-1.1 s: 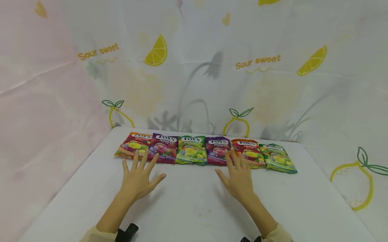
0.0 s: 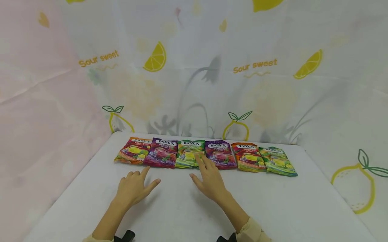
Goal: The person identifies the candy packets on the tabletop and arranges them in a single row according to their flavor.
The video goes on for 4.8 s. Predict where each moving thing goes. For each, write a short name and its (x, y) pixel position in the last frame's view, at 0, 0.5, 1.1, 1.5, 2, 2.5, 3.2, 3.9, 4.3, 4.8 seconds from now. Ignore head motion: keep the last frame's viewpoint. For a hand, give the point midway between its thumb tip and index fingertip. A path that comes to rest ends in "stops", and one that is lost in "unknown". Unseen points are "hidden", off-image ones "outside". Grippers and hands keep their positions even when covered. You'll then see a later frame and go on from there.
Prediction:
left hand: (150, 174) (144, 178) (139, 177) (131, 169) (127, 167) (122, 161) (117, 160) (116, 158) (115, 158) (107, 162)
right hand: (189, 165) (174, 168) (155, 169) (145, 165) (140, 163) (139, 161) (136, 165) (135, 169) stops

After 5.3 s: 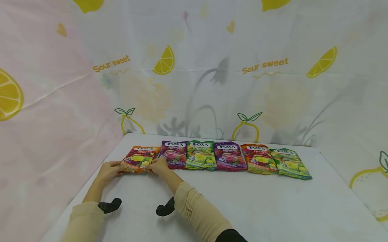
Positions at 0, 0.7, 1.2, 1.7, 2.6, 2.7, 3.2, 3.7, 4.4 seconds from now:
orange Fox's Fruits candy packet: (140, 159) (137, 159) (136, 161) (133, 168) (132, 181) (132, 181) stops
left hand: (120, 166) (117, 167) (115, 168) (111, 175) (110, 189) (110, 190) (109, 191) stops
right hand: (142, 167) (139, 167) (137, 171) (135, 179) (133, 192) (133, 192) (134, 193) (134, 196) (133, 199)

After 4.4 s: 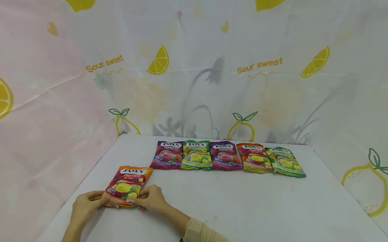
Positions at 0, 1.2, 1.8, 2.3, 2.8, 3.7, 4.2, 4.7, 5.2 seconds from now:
left hand: (103, 195) (100, 198) (99, 191) (123, 182) (147, 176) (163, 177) (169, 176) (174, 176) (179, 177)
right hand: (129, 202) (129, 204) (133, 200) (145, 190) (162, 184) (178, 182) (187, 182) (193, 180) (199, 181)

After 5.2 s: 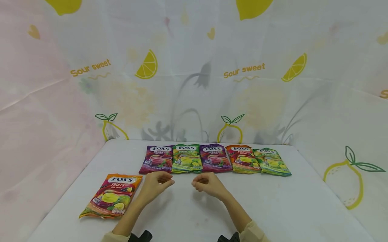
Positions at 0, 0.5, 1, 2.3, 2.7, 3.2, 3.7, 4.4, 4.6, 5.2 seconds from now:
left hand: (170, 181) (175, 182) (181, 184) (196, 185) (202, 185) (208, 184) (212, 183) (220, 179) (221, 179) (225, 173)
right hand: (189, 184) (197, 186) (204, 185) (215, 183) (219, 183) (224, 182) (231, 182) (240, 178) (241, 177) (248, 172)

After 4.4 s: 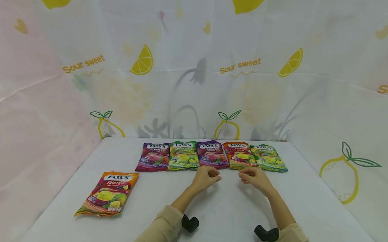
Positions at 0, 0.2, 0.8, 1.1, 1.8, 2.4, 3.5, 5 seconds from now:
orange Fox's Fruits candy packet: (240, 155) (240, 155) (240, 155) (240, 155) (240, 155) (240, 155) (239, 156) (245, 165)
left hand: (217, 177) (218, 176) (221, 170) (224, 169) (229, 166) (233, 169) (236, 174) (230, 173)
right hand: (237, 175) (238, 174) (244, 168) (246, 168) (250, 165) (254, 164) (251, 169) (258, 173)

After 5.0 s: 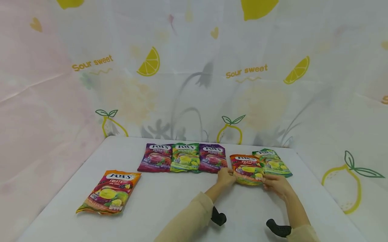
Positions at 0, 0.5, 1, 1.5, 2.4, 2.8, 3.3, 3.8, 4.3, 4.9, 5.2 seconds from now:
orange Fox's Fruits candy packet: (247, 169) (247, 172) (248, 174) (247, 175) (243, 178) (241, 179) (237, 181) (234, 181) (229, 182) (224, 182) (219, 183)
left hand: (232, 177) (232, 179) (231, 180) (230, 181) (226, 185) (223, 186) (220, 188) (216, 188) (211, 189) (205, 190) (200, 191)
right hand: (260, 178) (260, 181) (261, 184) (260, 184) (255, 189) (253, 190) (249, 191) (245, 192) (240, 193) (233, 194) (228, 195)

